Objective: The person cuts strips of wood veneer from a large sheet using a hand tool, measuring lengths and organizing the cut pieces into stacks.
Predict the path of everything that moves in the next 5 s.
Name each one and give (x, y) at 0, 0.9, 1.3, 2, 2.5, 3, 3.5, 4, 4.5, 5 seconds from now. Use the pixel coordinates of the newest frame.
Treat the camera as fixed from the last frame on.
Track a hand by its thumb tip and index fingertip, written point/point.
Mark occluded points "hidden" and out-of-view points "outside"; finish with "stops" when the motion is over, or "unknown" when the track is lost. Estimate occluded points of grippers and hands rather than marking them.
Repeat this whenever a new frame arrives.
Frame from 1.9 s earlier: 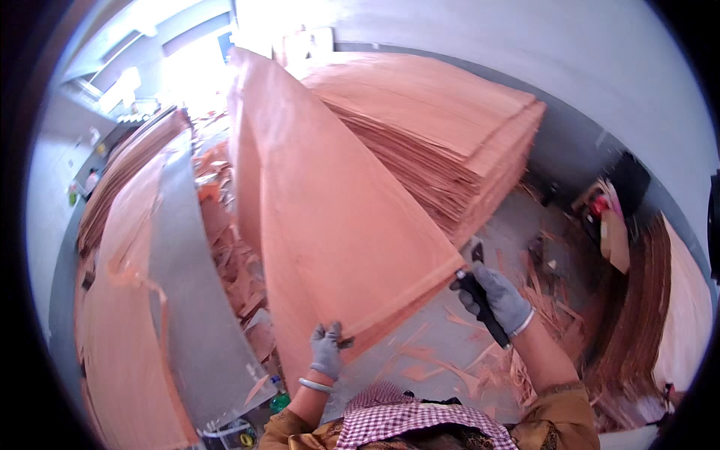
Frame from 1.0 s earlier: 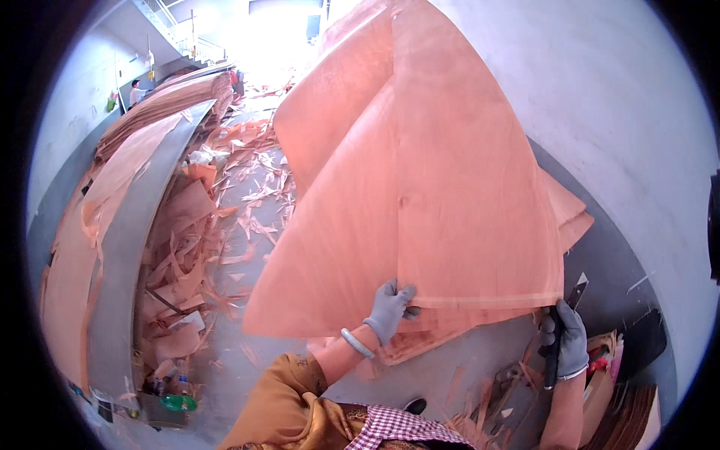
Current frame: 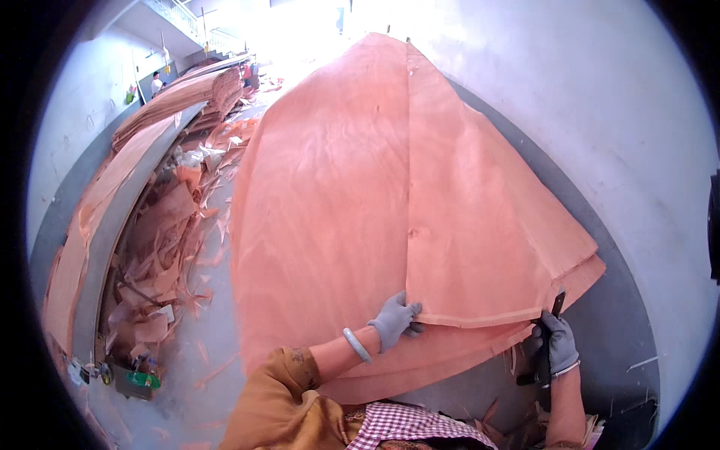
large pink veneer sheet: (388, 202) (403, 204) (375, 254) (397, 224) (396, 238) (380, 210) (385, 211) (378, 231) (398, 239) (399, 243)
long blue rod with black handle: (544, 354) (567, 324) (572, 323) (583, 311) (594, 325) (575, 288) (577, 282) (584, 279) (578, 288) (568, 286)
dark veneer knife: (558, 305) (570, 299) (570, 284) (581, 272) (591, 295) (568, 250) (573, 249) (575, 244) (570, 248) (559, 251)
left hand: (422, 304)/(422, 303) (464, 279)/(456, 270) (328, 362)/(328, 358) (266, 364)/(252, 361) (286, 394)/(275, 388) (273, 344)/(268, 345) (276, 344)/(273, 345) (273, 348)/(281, 351) (248, 350)/(249, 360) (236, 364)/(237, 366)
right hand: (547, 312)/(542, 321) (570, 303)/(566, 309) (566, 292)/(566, 297) (571, 283)/(574, 286) (585, 302)/(589, 304) (563, 263)/(567, 264) (564, 260)/(566, 261) (567, 251)/(567, 253) (559, 256)/(559, 259) (556, 263)/(557, 267)

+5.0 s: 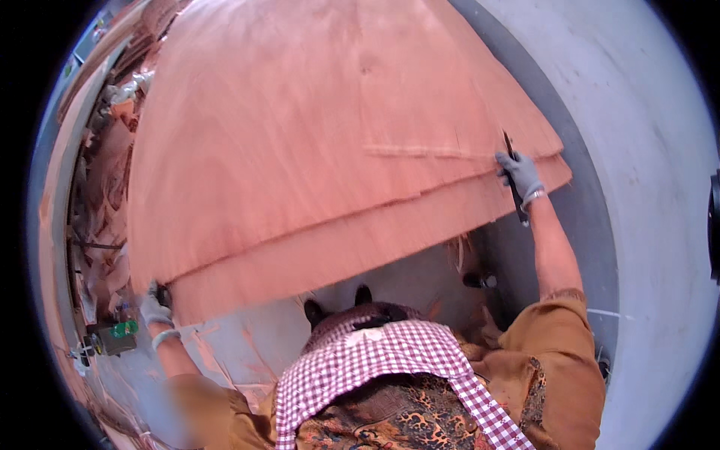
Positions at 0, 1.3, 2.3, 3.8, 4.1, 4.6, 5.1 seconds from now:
large pink veneer sheet: (321, 124) (233, 112) (100, 110) stops
long blue rod with black handle: (516, 197) (468, 31) (53, 224) (57, 327) hidden hidden hidden
dark veneer knife: (509, 146) (560, 194) (87, 235) (64, 322) (66, 317) (61, 318) (71, 326)
left hand: (154, 282)/(156, 283) (244, 267)/(238, 247) (173, 415)/(170, 409) (83, 384)/(85, 385) (81, 382)/(82, 382) (69, 360)/(70, 360) (62, 338)/(63, 338)
right hand: (502, 161)/(505, 168) (542, 209)/(546, 210) (90, 248)/(93, 249) (66, 329)/(67, 327) (67, 320)/(66, 313) (62, 324)/(62, 316) (71, 332)/(73, 325)

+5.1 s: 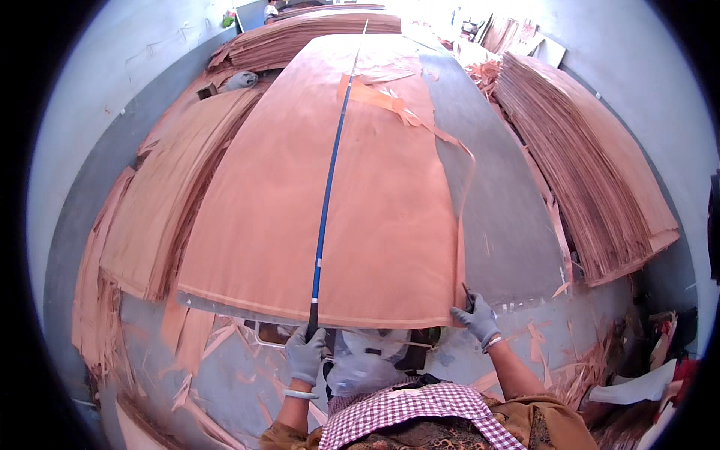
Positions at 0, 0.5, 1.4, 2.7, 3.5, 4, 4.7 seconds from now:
large pink veneer sheet: (338, 186) (317, 187) (283, 173) (274, 173) (307, 193) (314, 181) (304, 192)
long blue rod with black handle: (332, 169) (313, 176) (308, 335) (513, 298) (478, 352) (491, 329) (486, 324)
dark veneer knife: (468, 297) (458, 295) (231, 242) (446, 222) (488, 308) (498, 285) (487, 285)
left hand: (323, 331)/(322, 332) (296, 330)/(295, 321) (310, 345)/(304, 317) (189, 319)/(209, 309) (209, 310)/(209, 306) (224, 292)/(223, 291) (209, 290)/(211, 289)
right hand: (452, 313)/(469, 296) (450, 301)/(453, 307) (244, 257)/(246, 251) (447, 239)/(420, 247) (473, 319)/(476, 314) (481, 297)/(483, 291) (477, 292)/(479, 287)

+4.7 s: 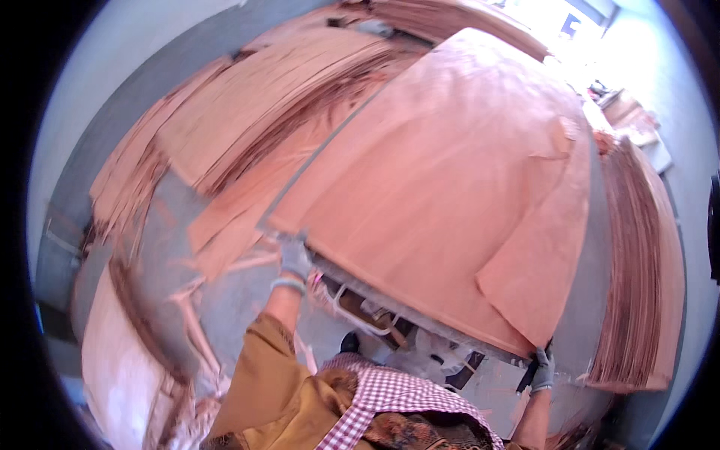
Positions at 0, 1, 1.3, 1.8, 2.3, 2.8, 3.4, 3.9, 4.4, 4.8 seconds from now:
large pink veneer sheet: (450, 186) (447, 181) (444, 213) (439, 222) (461, 190) (485, 224) (486, 248) (475, 203) stops
long blue rod with black handle: (526, 377) (519, 380) (523, 392) (513, 386) (499, 355) (569, 376) (588, 316) (570, 278) stops
dark veneer knife: (549, 348) (541, 350) (546, 366) (537, 356) (478, 377) (539, 422) (538, 410) (541, 383) (564, 383) (440, 370)
left hand: (304, 230)/(305, 229) (267, 223)/(266, 224) (273, 212)/(269, 212) (249, 210)/(244, 212) (369, 281)/(375, 266) (386, 299)/(394, 279) (382, 295)/(392, 274) (388, 297)/(396, 276) (401, 302)/(407, 284) (326, 383)/(329, 372)
right hand: (540, 349)/(542, 346) (532, 356)/(540, 349) (538, 365)/(547, 356) (528, 357)/(534, 351) (473, 378)/(482, 377) (533, 423)/(535, 422) (532, 409)/(526, 409) (536, 384)/(530, 382) (552, 386)/(556, 376) (428, 381)/(425, 374)

